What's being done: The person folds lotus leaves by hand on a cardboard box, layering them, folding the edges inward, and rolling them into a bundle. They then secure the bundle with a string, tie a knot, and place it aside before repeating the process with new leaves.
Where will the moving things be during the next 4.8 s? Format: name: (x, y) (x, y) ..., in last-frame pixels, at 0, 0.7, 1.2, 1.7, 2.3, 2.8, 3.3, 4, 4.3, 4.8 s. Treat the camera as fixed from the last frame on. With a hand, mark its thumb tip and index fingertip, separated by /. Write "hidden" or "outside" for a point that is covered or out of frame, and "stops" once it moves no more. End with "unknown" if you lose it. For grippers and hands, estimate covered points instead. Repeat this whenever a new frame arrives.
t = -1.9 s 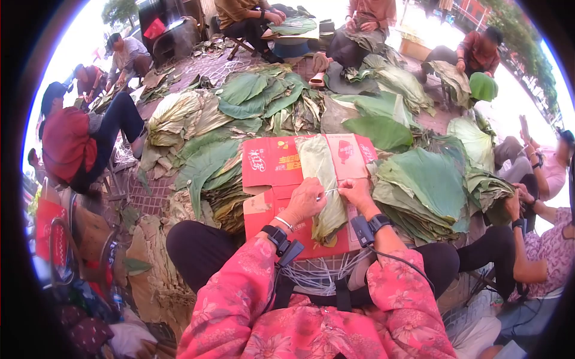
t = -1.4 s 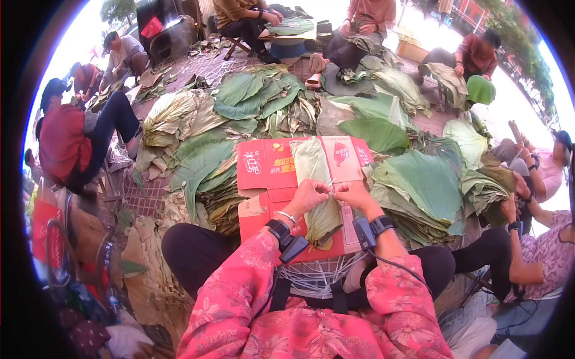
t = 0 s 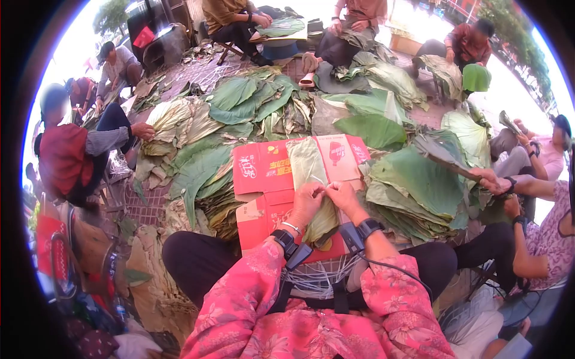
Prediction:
rolled pale lotus leaf bundle: (313, 187) (313, 188) (312, 188) (312, 188) (313, 188) (314, 189) (314, 189) (308, 185) (306, 182) (301, 178)
left hand: (323, 193)/(322, 190) (319, 197)/(320, 193) (319, 198)/(317, 196) (319, 196)/(317, 193) (319, 198)/(318, 197) (319, 198)/(316, 196) (320, 200)/(317, 199) (310, 205)/(297, 188) (312, 202)/(302, 182) (314, 214)/(308, 189)
right hand: (326, 189)/(326, 191) (326, 193)/(326, 194) (326, 194)/(325, 194) (326, 193)/(324, 193) (325, 195)/(323, 195) (326, 195)/(324, 197) (327, 194)/(326, 195) (321, 184)/(325, 184) (318, 160)/(327, 142) (290, 172)/(294, 154)

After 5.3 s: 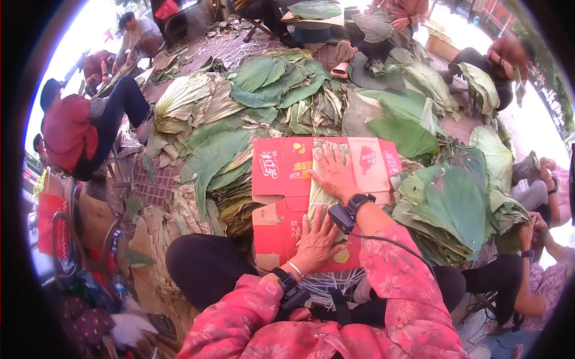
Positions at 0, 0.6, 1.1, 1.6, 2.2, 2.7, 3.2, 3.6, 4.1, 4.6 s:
rolled pale lotus leaf bundle: (327, 190) (331, 191) (332, 198) (334, 205) (437, 254) (482, 340) (453, 344) (453, 344) hidden hidden
white string: hidden hidden hidden (337, 210) (427, 264) (468, 328) hidden hidden hidden hidden
brown lotus leaf with pale green underside: hidden hidden hidden hidden (469, 211) (469, 211) (469, 211) (469, 211) (458, 203) (502, 179)
left hand: (346, 245)/(339, 218) (332, 240)/(329, 215) (313, 232)/(312, 218) (329, 222)/(327, 215) (359, 254)/(374, 237) (340, 246)/(350, 238) (340, 251)/(347, 244) stops
right hand: (311, 172)/(318, 150) (319, 199)/(323, 177) (314, 215)/(320, 192) (347, 212)/(352, 205) (438, 274)/(440, 254) (467, 337)/(470, 330) (429, 328)/(440, 325) (467, 266)/(478, 257) (470, 236)/(470, 235) (538, 184)/(533, 181)

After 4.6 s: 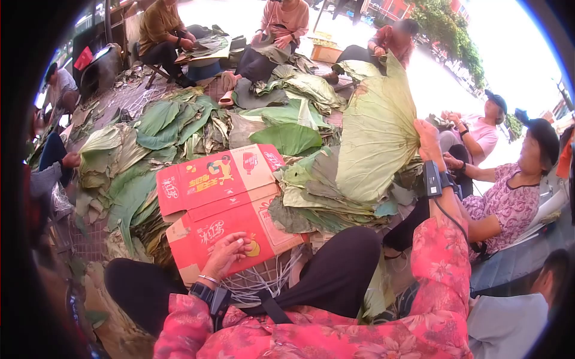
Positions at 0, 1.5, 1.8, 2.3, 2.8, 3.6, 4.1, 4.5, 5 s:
brown lotus leaf with pale green underside: (377, 135) (216, 189) (218, 190) (217, 192) (214, 191) hidden hidden hidden hidden
fresh green lotus leaf: hidden (345, 169) (345, 169) (345, 169) (341, 168) (207, 192) (277, 188) stops
large dried gray-brown lotus leaf: hidden hidden hidden hidden hidden (110, 185) (136, 182) (197, 150) (205, 191)
left hand: (240, 241)/(245, 235) (202, 227)/(204, 220) (200, 226)/(201, 225) (207, 240)/(205, 231) (216, 229)/(216, 225) (77, 192)/(75, 187) (112, 142)/(113, 136) (198, 179)/(201, 173) (208, 236)/(210, 229)
right hand: (414, 120)/(409, 120) (231, 233)/(229, 226) (231, 235)/(228, 229) (271, 206)/(267, 191) (366, 197)/(368, 193) (229, 233)/(227, 229) (222, 239)/(221, 226) (274, 169)/(256, 177) (251, 197)/(255, 198)

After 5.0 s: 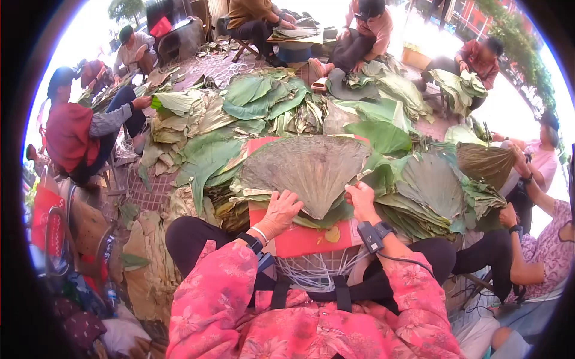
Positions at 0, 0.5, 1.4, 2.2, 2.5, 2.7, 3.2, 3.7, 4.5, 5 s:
large dried gray-brown lotus leaf: (304, 169) (308, 175) (253, 177) (253, 177) (253, 177) (253, 177) (253, 177) (253, 177) (253, 177) hidden
fan-shaped brown lotus leaf: hidden (439, 173) (440, 185) (359, 139) (318, 169) (317, 172) (311, 175) (311, 176) (313, 175) (318, 175)
left hand: (295, 213)/(299, 207) (315, 208)/(311, 191) unknown
right hand: (346, 185)/(349, 186) (363, 193)/(378, 181) (450, 229)/(451, 220) (346, 192)/(349, 189) (321, 225)/(324, 222) (320, 231)/(321, 222) (324, 211)/(330, 189) (326, 209)/(332, 191) (332, 202)/(333, 192) (333, 213)/(337, 192)

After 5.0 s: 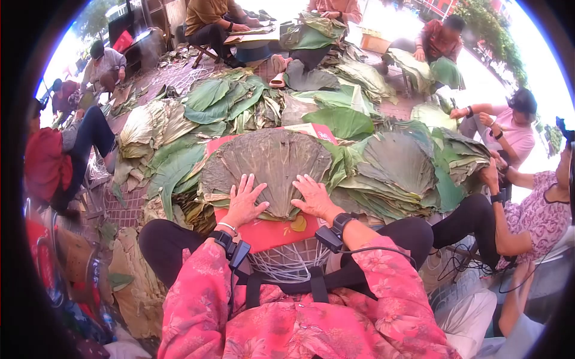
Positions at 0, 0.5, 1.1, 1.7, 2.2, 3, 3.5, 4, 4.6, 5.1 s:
brown lotus leaf with pale green underside: hidden hidden hidden hidden hidden (273, 157) (267, 158) (265, 168) (262, 163) (262, 162)
fresh green lotus leaf: (339, 166) (339, 166) (327, 162) (332, 158) (326, 146) hidden hidden hidden hidden hidden
fan-shaped brown lotus leaf: (274, 167) (271, 167) (268, 161) (271, 165) (267, 160) (237, 158) (231, 160) (232, 162) (258, 133) (258, 134)
left hand: (268, 206)/(266, 184) (276, 219)/(282, 199) (268, 212)/(273, 195) (274, 200)/(278, 184) (283, 197)/(294, 170) (262, 172)/(262, 167) (253, 168)/(249, 162) (215, 190)/(211, 187) (268, 180)/(264, 164) (280, 179)/(260, 163)
right hand: (295, 203)/(297, 181) (310, 187)/(311, 174) (334, 162)/(322, 161) (320, 168)/(330, 168) (317, 159)/(317, 157) (271, 202)/(266, 180) (256, 177)/(260, 159) unknown

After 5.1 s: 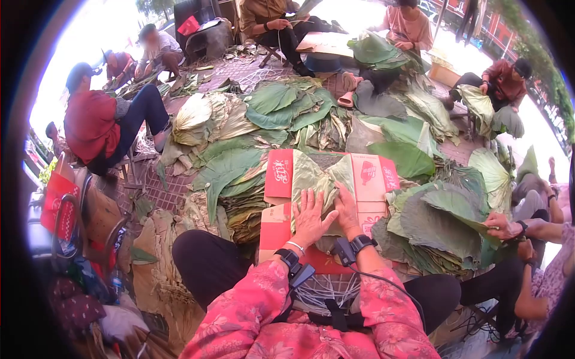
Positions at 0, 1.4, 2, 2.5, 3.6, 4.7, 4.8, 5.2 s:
left hand: (336, 214)/(320, 191) (286, 177)/(301, 182) (284, 176)/(302, 182) (286, 176)/(305, 183) (326, 212)/(315, 194) (319, 221)/(324, 209) (318, 221)/(325, 209) (320, 221)/(323, 214)
right hand: (332, 197)/(335, 183) (309, 197)/(309, 195) (295, 214)/(297, 213) (293, 213)/(295, 217) (321, 227)/(323, 228) (328, 217)/(333, 199) (332, 213)/(353, 196) (336, 207)/(340, 198)

